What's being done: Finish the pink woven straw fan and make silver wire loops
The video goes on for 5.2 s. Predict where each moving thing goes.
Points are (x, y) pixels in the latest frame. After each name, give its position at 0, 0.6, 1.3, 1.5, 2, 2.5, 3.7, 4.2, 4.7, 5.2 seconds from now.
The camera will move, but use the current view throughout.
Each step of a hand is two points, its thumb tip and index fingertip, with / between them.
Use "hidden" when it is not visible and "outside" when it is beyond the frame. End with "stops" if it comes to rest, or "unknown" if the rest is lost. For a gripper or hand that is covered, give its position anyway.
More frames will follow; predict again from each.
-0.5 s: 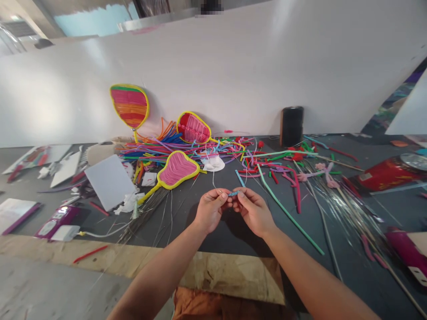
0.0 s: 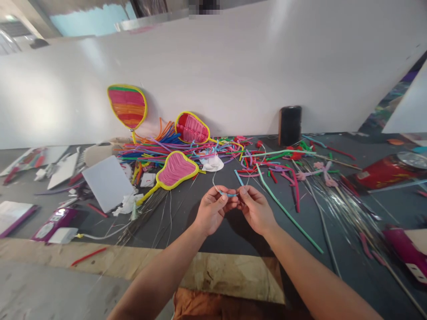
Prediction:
silver wire loop with blue and pink wraps: (234, 167) (233, 169) (239, 171) (241, 172) (237, 171) (237, 171) (235, 172) (237, 173) (235, 171) (242, 175)
left hand: (228, 195)/(226, 192) (229, 195)/(228, 195) (235, 199)/(235, 201) (237, 201)/(236, 204) (232, 197)/(234, 197) (230, 195)/(231, 199) (225, 191)/(224, 197) (229, 194)/(228, 201) (226, 192)/(226, 197) (233, 199)/(233, 204)
right hand: (242, 190)/(240, 194) (240, 191)/(239, 196) (250, 184)/(248, 186) (250, 185)/(249, 187) (248, 185)/(246, 185) (248, 187)/(248, 188) (251, 194)/(238, 191) (256, 194)/(242, 196) (264, 179)/(260, 176) (258, 179)/(256, 179)

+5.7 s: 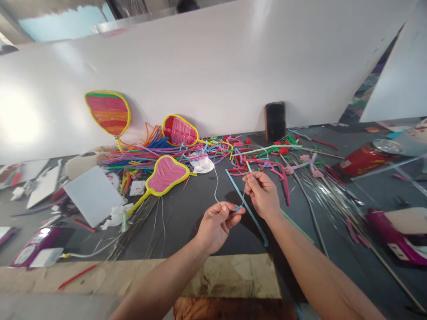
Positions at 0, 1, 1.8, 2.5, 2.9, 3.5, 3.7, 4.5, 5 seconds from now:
silver wire loop with blue and pink wraps: (232, 177) (214, 182) (214, 186) (207, 205) (210, 228) (215, 238) (215, 237) stops
left hand: (230, 207)/(231, 211) (208, 190)/(212, 190) (186, 182)/(188, 178) (223, 170)/(225, 173) (220, 198)/(221, 202) (225, 236)/(229, 210) (225, 235)/(229, 211) (225, 237)/(231, 213) (225, 233)/(233, 213)
right hand: (249, 177)/(248, 180) (233, 190)/(231, 192) (232, 192)/(229, 193) (225, 206)/(222, 210) (235, 227)/(231, 225) (235, 223)/(235, 225) (236, 222)/(237, 225) (238, 220)/(239, 224) (246, 226)/(239, 223)

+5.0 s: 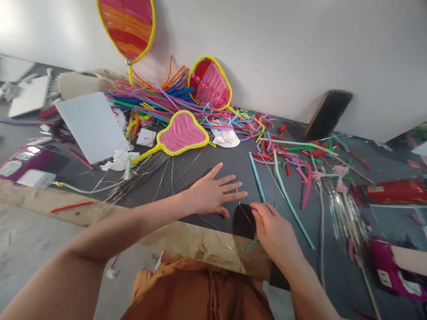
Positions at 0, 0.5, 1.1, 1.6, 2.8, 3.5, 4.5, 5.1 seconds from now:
silver wire loop with blue and pink wraps: (222, 212) (222, 215) (234, 204) (232, 198) (236, 175) (245, 178) (214, 206) (223, 194)
left hand: (231, 212)/(247, 197) (204, 229)/(208, 229) (220, 248)/(224, 228) (232, 257)/(233, 231) (217, 193)/(212, 198) (224, 195)/(223, 192) (246, 182)/(242, 180) (222, 157)/(233, 161)
right hand: (257, 213)/(248, 208) (266, 245)/(258, 239) (269, 230)/(260, 221) (253, 211)/(239, 208) (250, 206)/(245, 194) (253, 201)/(245, 196) (236, 213)/(227, 209) (239, 207)/(232, 201)

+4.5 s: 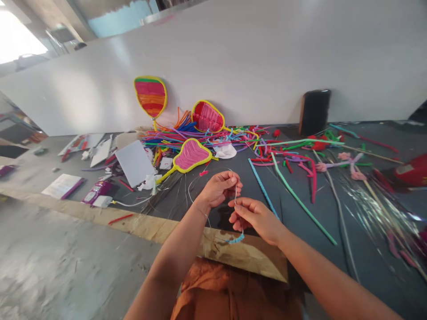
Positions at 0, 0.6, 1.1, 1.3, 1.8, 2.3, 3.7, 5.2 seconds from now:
silver wire loop with blue and pink wraps: (216, 203) (225, 194) (229, 197) (229, 201) (246, 215) (246, 218) (231, 198) (232, 199)
left hand: (238, 178)/(238, 179) (219, 164)/(228, 165) (220, 168)/(221, 167) (221, 171)/(223, 175) (243, 183)/(241, 186) (245, 183)/(239, 188) (208, 201)/(216, 193) (226, 230)/(226, 232)
right hand: (233, 205)/(229, 206) (240, 203)/(236, 200) (245, 204)/(245, 207) (254, 193)/(250, 199) (259, 183)/(255, 183) (259, 183)/(257, 184) (238, 232)/(228, 228) (239, 231)/(234, 232)

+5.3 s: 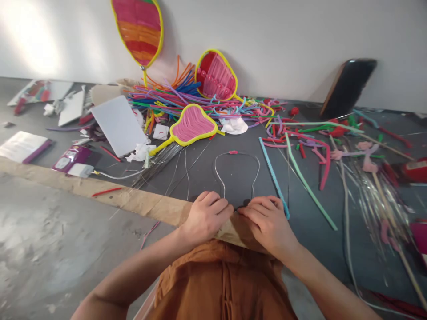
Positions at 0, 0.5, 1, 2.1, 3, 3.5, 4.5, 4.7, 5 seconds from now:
silver wire loop with blue and pink wraps: (238, 180) (240, 178) (234, 174) (259, 177) (259, 173) (257, 170) (256, 171) (254, 171) (249, 174)
left hand: (230, 212)/(230, 212) (221, 205)/(224, 203) (230, 201)/(227, 205) (246, 204)/(238, 209) (240, 199)/(236, 206) (242, 201)/(241, 203) (238, 201)/(243, 207) (244, 208)/(243, 207) (240, 203)/(237, 207)
right hand: (244, 213)/(238, 213) (248, 209)/(241, 211) (257, 219)/(258, 205) (262, 220)/(259, 217) (257, 216)/(256, 215) (256, 212)/(253, 212) (255, 211)/(251, 211) (255, 210)/(250, 211) (251, 211)/(250, 209)

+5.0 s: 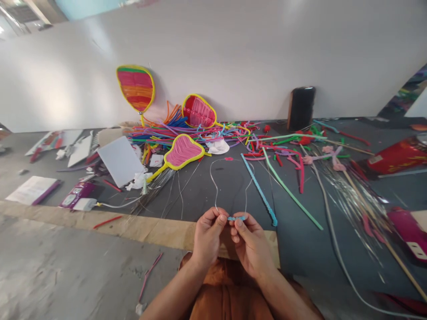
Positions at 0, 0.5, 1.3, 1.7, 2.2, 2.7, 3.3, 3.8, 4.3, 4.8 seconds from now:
silver wire loop with blue and pink wraps: (232, 188) (233, 182) (240, 177) (230, 184) (238, 177) (237, 179) (237, 180) (220, 173) (228, 176) (230, 178)
left hand: (226, 214)/(225, 220) (231, 219)/(228, 220) (231, 218)/(228, 210) (228, 216)/(226, 215) (233, 217)/(231, 215) (230, 213)/(227, 217) (228, 216)/(227, 220) (224, 213)/(221, 217) (225, 213)/(224, 218) (225, 213)/(226, 217)
right hand: (236, 220)/(236, 220) (237, 219)/(239, 220) (243, 215)/(242, 215) (240, 217)/(239, 216) (239, 215)/(239, 217) (248, 205)/(245, 208) (248, 205)/(245, 207) (247, 203)/(242, 199) (237, 207)/(238, 214) (238, 204)/(236, 206)

